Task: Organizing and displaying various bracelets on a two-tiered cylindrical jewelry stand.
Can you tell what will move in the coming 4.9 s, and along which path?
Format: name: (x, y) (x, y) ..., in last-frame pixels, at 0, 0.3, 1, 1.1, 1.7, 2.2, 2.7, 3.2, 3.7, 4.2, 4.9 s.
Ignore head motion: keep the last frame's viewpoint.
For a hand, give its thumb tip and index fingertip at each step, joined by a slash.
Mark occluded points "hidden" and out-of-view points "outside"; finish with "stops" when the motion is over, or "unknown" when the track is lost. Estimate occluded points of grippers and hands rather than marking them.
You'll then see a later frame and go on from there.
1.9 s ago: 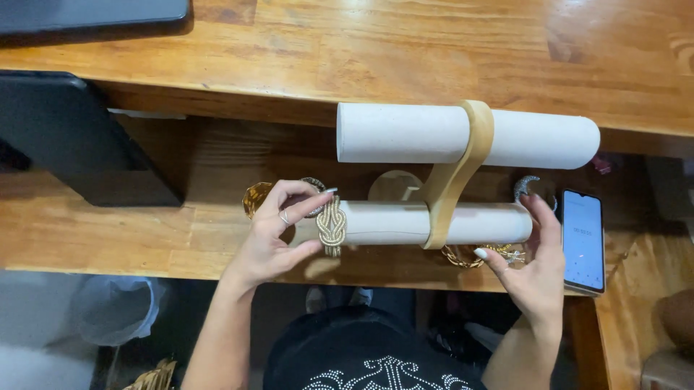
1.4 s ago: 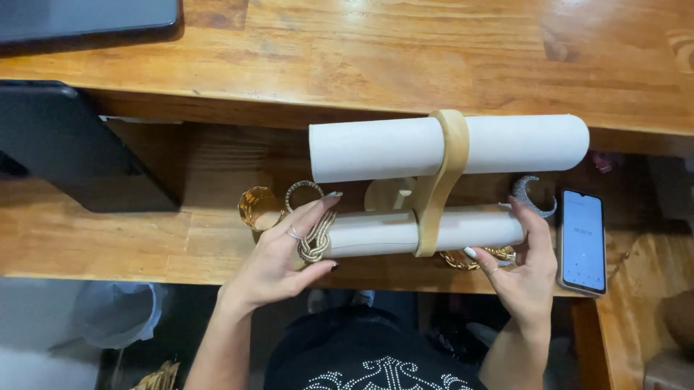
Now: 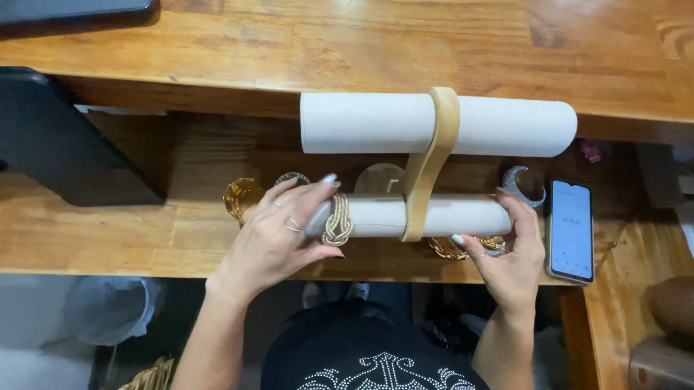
gold knot bracelet: (338, 221) (353, 223) (367, 221) stops
gold beaded bracelet: hidden hidden hidden hidden (517, 217) (508, 223) (492, 216) (458, 220) stops
silver rhinestone bracelet: (292, 182) (292, 182) (292, 182) (292, 182) (292, 182) (292, 182) (292, 182) (292, 182) (292, 182) (292, 182) (304, 197)
left hand: (342, 256)/(332, 189) (359, 251)/(354, 200) (343, 244)/(335, 195) (338, 244)/(327, 193) (345, 248)/(343, 206) (347, 248)/(343, 203) (351, 250)/(340, 201) (365, 248)/(362, 200) (354, 253)/(338, 192) (251, 234)/(253, 201) (285, 224)/(299, 214)
right hand: (460, 235)/(497, 197) (458, 235)/(499, 195) (470, 252)/(476, 238) (474, 248)/(479, 235) (516, 240)/(519, 230) (491, 243)/(516, 201) (493, 237)/(500, 198) (445, 249)/(460, 196) (510, 253)/(511, 210) (553, 284)/(598, 267) (538, 290)/(561, 286)

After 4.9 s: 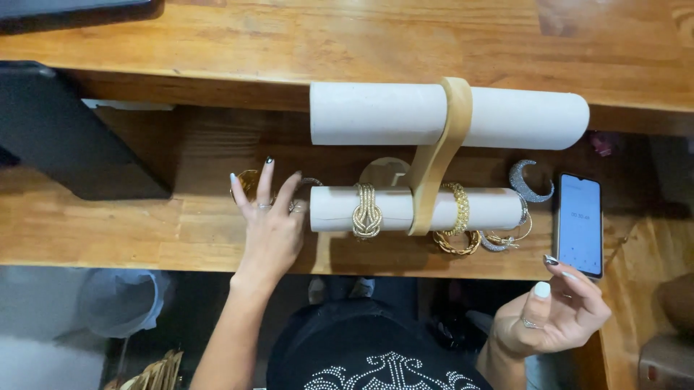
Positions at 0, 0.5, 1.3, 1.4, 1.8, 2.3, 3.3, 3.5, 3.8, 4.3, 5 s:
two-tier jewelry stand: (440, 159) (440, 159) (444, 160) (442, 160) (443, 160) (426, 165) (426, 158) (432, 158) stops
silver rhinestone bracelet: (307, 190) (256, 154) (320, 99) (320, 99) (317, 105) (330, 121) (369, 124) stops
chunky gold chain bracelet: (457, 242) (457, 242) (457, 242) (457, 242) (457, 242) (457, 242) (457, 242) (457, 242) (457, 242) (482, 235) (621, 197)
left hand: (288, 216)/(302, 206) (261, 175)/(255, 170) (323, 126)/(318, 119) (323, 125)/(317, 118) (328, 141)/(304, 75) (352, 153)/(322, 77) (375, 159)/(377, 88) (371, 164)/(372, 89) (378, 165)/(350, 97) (312, 212)/(299, 179) (580, 189)/(637, 142)
right hand: (543, 283)/(567, 279) (536, 274)/(558, 270) (490, 234)/(517, 197) (491, 232)/(512, 197) (493, 227)/(508, 189) (490, 227)/(504, 188) (493, 223)/(514, 179) (523, 222)/(551, 188) (474, 252)/(490, 248) (494, 250)/(495, 241) (636, 232)/(619, 196)

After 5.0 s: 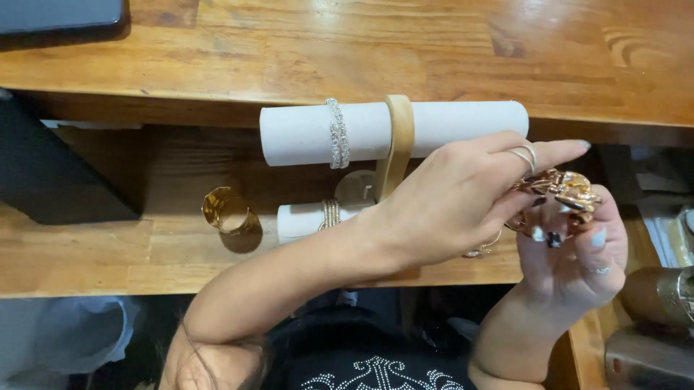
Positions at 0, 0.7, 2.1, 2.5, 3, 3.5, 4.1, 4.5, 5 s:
two-tier jewelry stand: (394, 169) (394, 169) (394, 169) (394, 169) (394, 169) (394, 169) (420, 174) stops
chunky gold chain bracelet: (558, 200) (597, 171) (493, 143) (486, 137) (492, 156) (495, 153) (486, 138) stops
left hand: (536, 195)/(579, 152) (576, 158)/(598, 132) (458, 102)/(487, 100) (456, 108)/(507, 96) (478, 175)/(493, 120) (472, 190)/(507, 98) (361, 175)/(375, 99) (359, 166)/(381, 97) (354, 174)/(361, 93)
right hand: (588, 233)/(571, 201) (615, 173)/(605, 150) (450, 169)/(483, 167) (442, 176)/(478, 176) (465, 181)/(483, 173) (468, 186)/(523, 139) (454, 166)/(476, 126) (453, 164)/(470, 123) (446, 173)/(497, 114)

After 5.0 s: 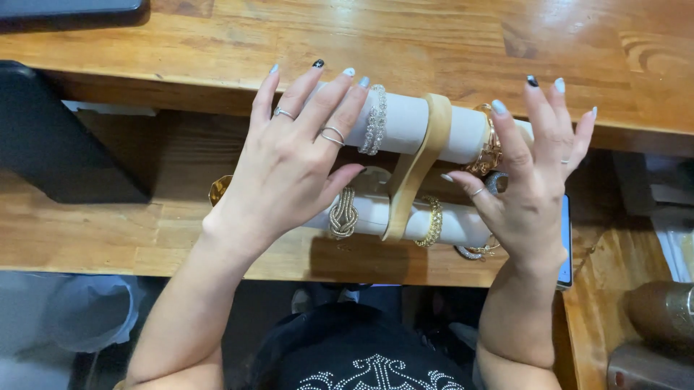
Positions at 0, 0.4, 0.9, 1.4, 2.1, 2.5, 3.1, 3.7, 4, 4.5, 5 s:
two-tier jewelry stand: (419, 168) (415, 169) (399, 170) (399, 166) (415, 168) (415, 168) (415, 168) (421, 170) (421, 170) (418, 169) (411, 167)
wide hammered gold cuff: (220, 191) hidden hidden hidden hidden hidden (255, 218) (256, 208) (262, 203) (319, 212) (322, 211)
left hand: (354, 168)/(362, 87) (337, 170)/(331, 84) (302, 156)/(299, 105) (301, 152)/(297, 101) (312, 150)/(307, 87) (256, 203)/(240, 179) (250, 237)/(249, 227) (252, 207)/(238, 178) (264, 199)/(248, 160) (314, 218)/(298, 170) (312, 235)/(317, 192)
right hand: (446, 171)/(499, 113) (482, 182)/(559, 117) (477, 164)/(514, 110) (480, 163)/(512, 106) (445, 167)/(494, 103) (457, 191)/(526, 112) (339, 256)/(344, 222) (353, 233)/(347, 218) (352, 230)/(346, 219) (356, 234)/(356, 219) (425, 244)/(451, 224)

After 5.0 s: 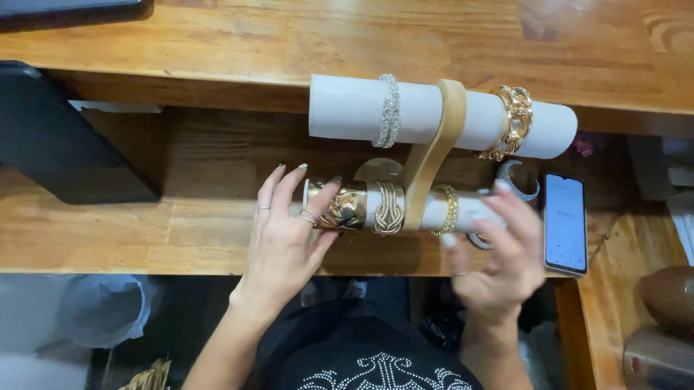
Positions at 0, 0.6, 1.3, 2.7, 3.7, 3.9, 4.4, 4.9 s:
thin gold bow bangle: (497, 237) (497, 237) (497, 236) (425, 337) (259, 80) (299, 91) (311, 123) (321, 123)
left hand: (329, 229)/(334, 186) (342, 237)/(349, 194) (349, 241)/(350, 196) (405, 351)/(432, 285) (237, 102)/(237, 97) (274, 113)/(276, 109) (307, 156)/(297, 154) (321, 152)/(303, 82)
right hand: (448, 236)/(475, 216) (477, 232)/(501, 194) (512, 237)/(512, 227) (447, 320)/(431, 318) (401, 161)/(405, 113) (411, 158)/(401, 117) (406, 150)/(399, 116) (408, 139)/(397, 115)

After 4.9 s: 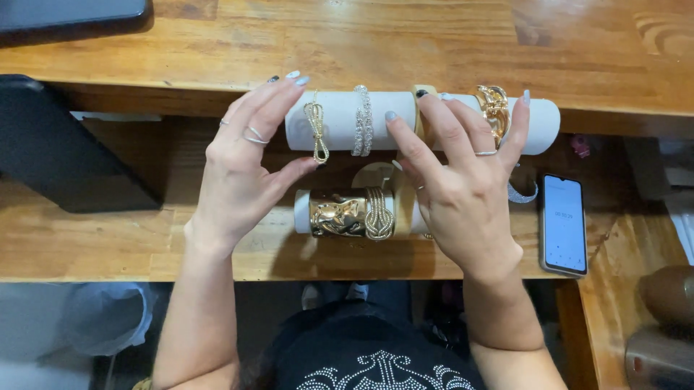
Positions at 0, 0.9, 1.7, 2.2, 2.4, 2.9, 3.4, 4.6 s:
thin gold bow bangle: (316, 130) (337, 132) (331, 128) stops
silver multi-row bangle: hidden hidden (504, 215) (522, 203) (516, 198) (502, 209) (496, 209) (464, 213)
left hand: (317, 158)/(298, 90) (338, 167)/(342, 95) (346, 173)/(318, 91) (363, 259)/(335, 206) (421, 268)/(421, 247) (434, 220)/(457, 199) (436, 217)/(451, 191) (438, 224)/(460, 197)
right hand: (402, 144)/(390, 121) (411, 156)/(407, 130) (503, 234)/(503, 221) (524, 218)/(528, 215) (522, 217)/(526, 207) (498, 240)/(508, 223) (493, 225)/(493, 187) (505, 234)/(483, 194)

